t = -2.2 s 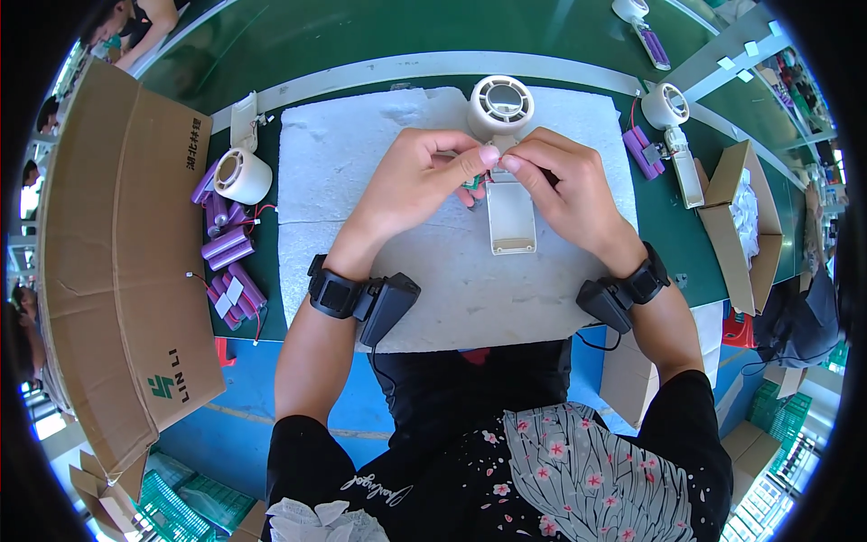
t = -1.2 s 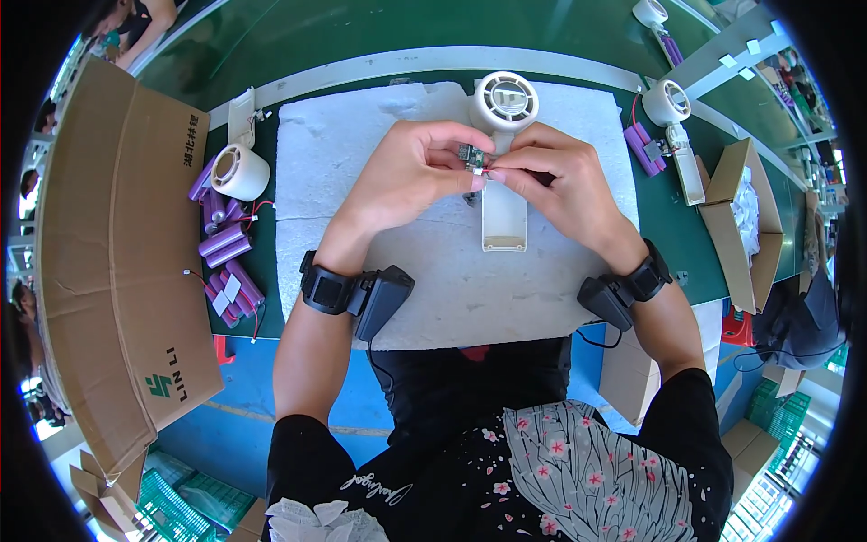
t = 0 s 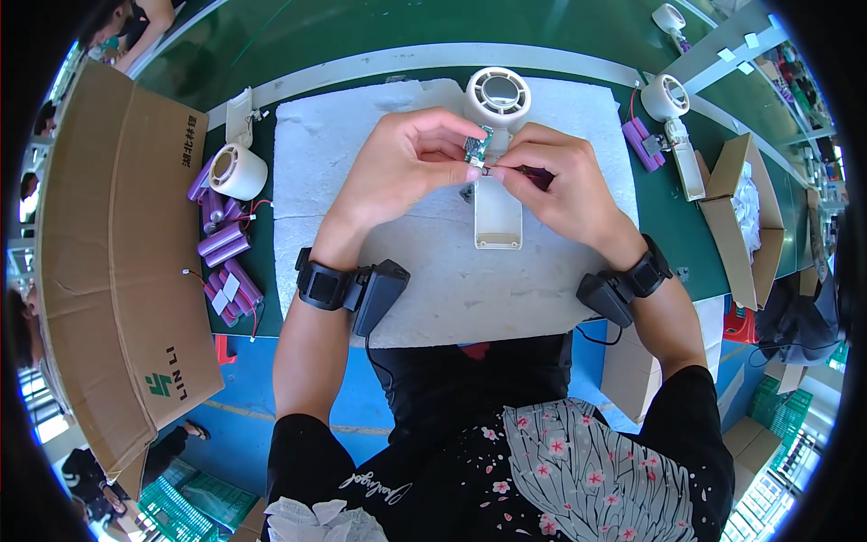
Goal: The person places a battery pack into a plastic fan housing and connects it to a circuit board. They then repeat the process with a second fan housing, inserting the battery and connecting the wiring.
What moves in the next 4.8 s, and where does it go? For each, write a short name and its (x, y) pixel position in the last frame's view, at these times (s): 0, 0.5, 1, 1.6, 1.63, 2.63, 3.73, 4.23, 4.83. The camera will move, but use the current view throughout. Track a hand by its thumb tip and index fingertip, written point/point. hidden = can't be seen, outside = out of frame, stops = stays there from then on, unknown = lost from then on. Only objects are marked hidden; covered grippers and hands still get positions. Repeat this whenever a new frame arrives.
small green circuit board: (478, 148) (489, 149) (499, 148) (506, 149) (506, 150) (499, 160) (499, 159) (495, 160) (491, 155)
left hand: (475, 175)/(485, 141) (475, 170)/(497, 131) (483, 166)/(497, 129) (483, 166)/(493, 143) (483, 166)/(493, 143) (487, 186)/(492, 152) (487, 181)/(488, 152) (482, 178)/(501, 154) (477, 170)/(497, 144)
right hand: (502, 175)/(501, 168) (500, 175)/(500, 164) (502, 166)/(500, 126) (501, 167)/(502, 130) (501, 168)/(502, 130) (507, 163)/(509, 149) (508, 163)/(510, 145) (509, 157)/(516, 145) (529, 203)/(516, 147)

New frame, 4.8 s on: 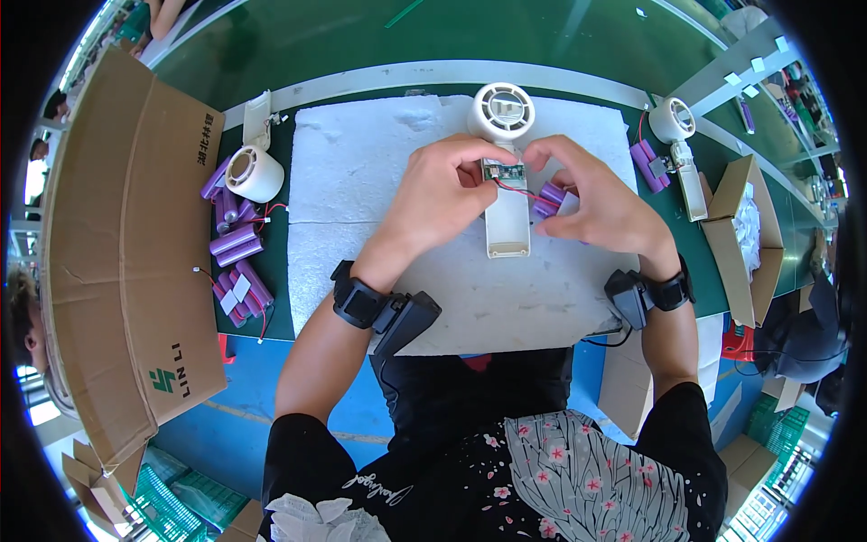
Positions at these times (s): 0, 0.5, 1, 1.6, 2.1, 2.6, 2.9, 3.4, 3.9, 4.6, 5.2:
white handheld fan housing: (505, 169) (496, 162) (492, 159) (495, 155) (493, 156) (495, 155) stops
small green circuit board: (504, 172) (496, 162) (490, 162) (494, 156) stops
purple battery pack: (557, 202) (551, 176) (543, 176) (548, 173) (552, 176) stops
small cardboard box of paper scraps: (741, 236) (741, 236) (741, 236) (741, 236) (741, 236) (741, 236) (741, 236) (746, 229) (737, 200) (734, 204) (746, 220)
left hand: (490, 186)/(510, 162) (478, 179)/(499, 154) (478, 178)/(499, 152) stops
right hand: (539, 220)/(529, 166) (556, 188)/(556, 173) (557, 182)/(566, 183) (561, 179)/(567, 182) (645, 165)/(645, 154) (587, 182)/(594, 169) (688, 152)/(691, 143) (714, 219)/(720, 217) (709, 157)/(706, 141) (721, 227)/(727, 237) (732, 202)/(735, 197)

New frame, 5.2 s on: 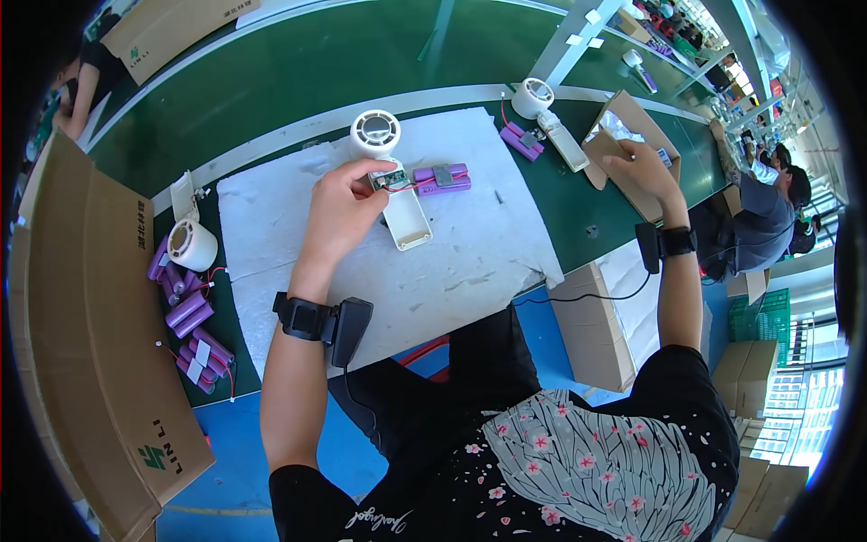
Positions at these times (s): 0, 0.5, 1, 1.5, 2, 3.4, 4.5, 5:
white handheld fan housing: (392, 178) (393, 180) (390, 181) (386, 171) (390, 160) (371, 157) (357, 168) (311, 191)
purple battery pack: (442, 179) (442, 179) (442, 179) (443, 193) (445, 187) (401, 206) (381, 198) (355, 221)
small cardboard box of paper scraps: (633, 152) (617, 139) (608, 130) (597, 129) stops
left hand: (381, 194)/(393, 169) (381, 195)/(392, 168) (382, 192)/(392, 166) (382, 197)/(391, 169) (386, 201)/(390, 170) (386, 194)/(397, 171) (405, 216)/(397, 176) (406, 212)/(402, 170)
right hand: (613, 143)/(616, 139) (576, 114)/(583, 120) (558, 98)/(569, 97) (439, 205)/(407, 172) (482, 218)/(408, 170) (431, 249)/(417, 213) (427, 251)/(391, 182) (435, 249)/(400, 194)

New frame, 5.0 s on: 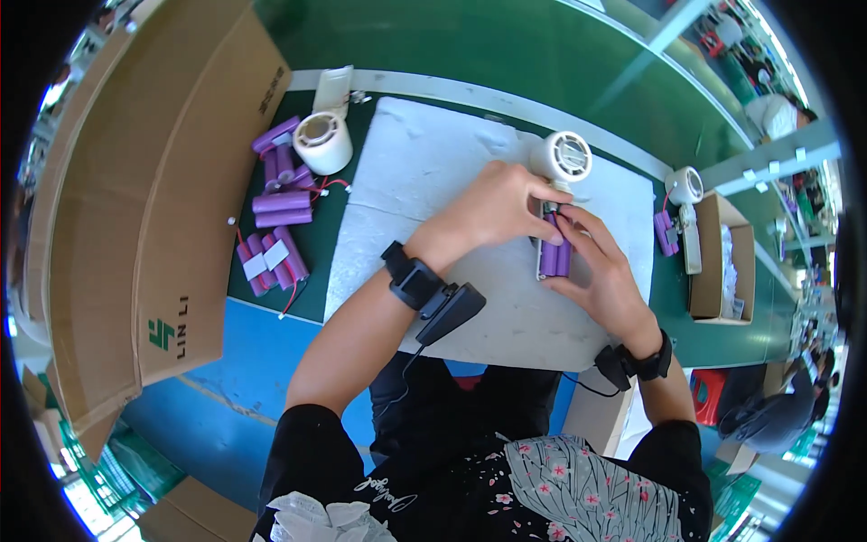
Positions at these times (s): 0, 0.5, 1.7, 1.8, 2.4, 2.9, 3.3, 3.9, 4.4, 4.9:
white handheld fan housing: (558, 203) (539, 111) stops
purple battery pack: (554, 245) (545, 124) stops
white handheld fan housing: (327, 122) (327, 122) (564, 170) (570, 197) (569, 236) (573, 226) (581, 228) (568, 251) (575, 231) (573, 232)
small green circuit board: hidden hidden hidden (579, 165) (570, 201) (564, 207) (559, 212) (552, 219) (542, 224) (545, 239)
purple battery pack: (284, 256) (284, 256) (284, 256) (284, 256) (284, 256) (284, 256) (290, 254) (645, 242) (612, 239) (584, 260)
left hand: (551, 239)/(567, 199) (559, 195)/(566, 153) (548, 124)/(557, 153) (571, 155)/(567, 178) (569, 237)/(563, 218) (573, 255)/(568, 239) (566, 244)/(569, 230) (554, 255)/(559, 232) (545, 244)/(552, 235) (533, 245)/(552, 235)
right hand: (552, 284)/(557, 220) (582, 151)/(589, 106) (612, 216)/(611, 193) (610, 216)/(608, 210) (604, 196)/(597, 168) (320, 309)/(296, 292) (313, 294)/(319, 285) (633, 178)/(631, 180) (574, 235)/(588, 223) (561, 254)/(573, 250)

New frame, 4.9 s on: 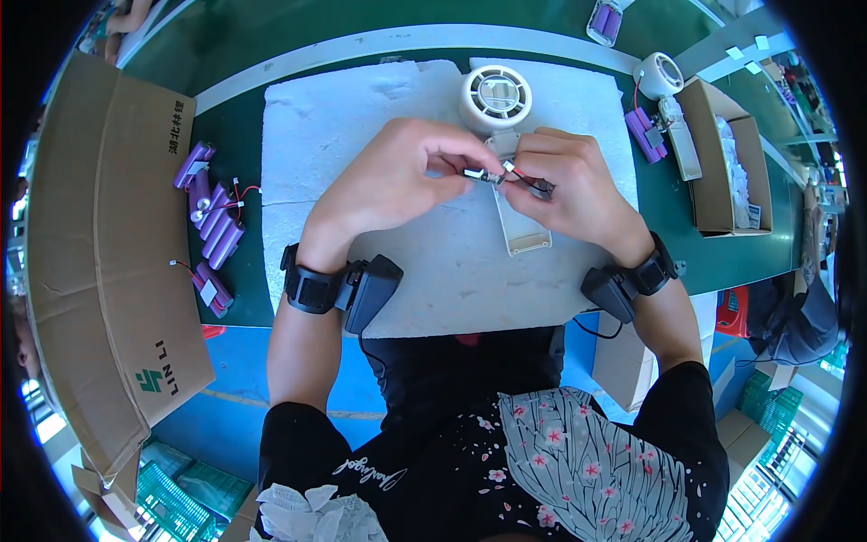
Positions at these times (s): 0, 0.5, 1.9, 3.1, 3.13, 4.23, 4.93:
small green circuit board: (481, 175) (486, 169) (471, 170) (480, 153) (481, 151) (505, 154) (505, 156)
left hand: (468, 187)/(488, 168) (484, 187)/(496, 169) (490, 153)/(485, 156) (474, 180)/(487, 143) (475, 180)/(488, 143) (471, 171)/(486, 148) (477, 173)/(488, 150)
right hand: (510, 187)/(523, 178) (515, 191)/(524, 183) (512, 175)/(506, 165) (500, 187)/(507, 183) (499, 187)/(508, 183) (503, 172)/(506, 129) (502, 171)/(504, 138)

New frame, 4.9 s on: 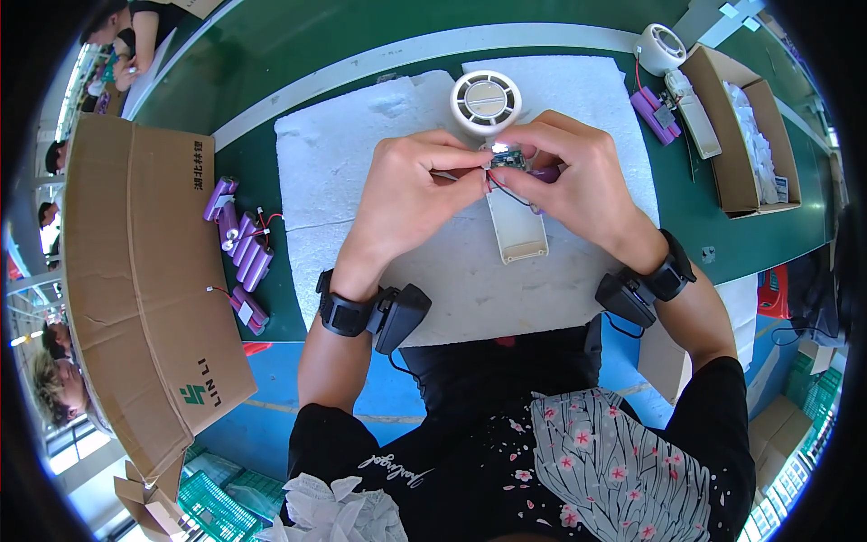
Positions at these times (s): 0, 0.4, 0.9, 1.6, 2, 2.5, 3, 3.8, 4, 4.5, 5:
white handheld fan housing: (501, 165) (505, 163) (507, 162) (510, 162) (512, 160) (507, 162) (506, 163) (506, 163) (505, 165) (500, 142) (502, 144)
purple battery pack: (545, 178) (557, 177) (556, 175) (555, 187) (559, 184) (562, 188) (563, 188) (562, 185) (561, 187) (560, 168) (561, 170)
left hand: (482, 178)/(490, 154) (483, 184)/(488, 152) (485, 177)/(493, 147) (483, 169)/(512, 151) (494, 163)/(511, 145) (497, 161)/(511, 145) (497, 161)/(513, 144) (502, 168)/(514, 147) (502, 169)/(512, 149) (497, 161)/(513, 134) (497, 167)/(514, 140)
right hand: (507, 173)/(504, 140) (519, 175)/(513, 156) (520, 170)/(513, 146) (519, 175)/(535, 152) (521, 168)/(536, 149) (523, 163)/(525, 143) (533, 167)/(520, 141) (535, 167)/(520, 143) (535, 167)/(519, 144) (532, 160)/(523, 115) (533, 162)/(523, 117)

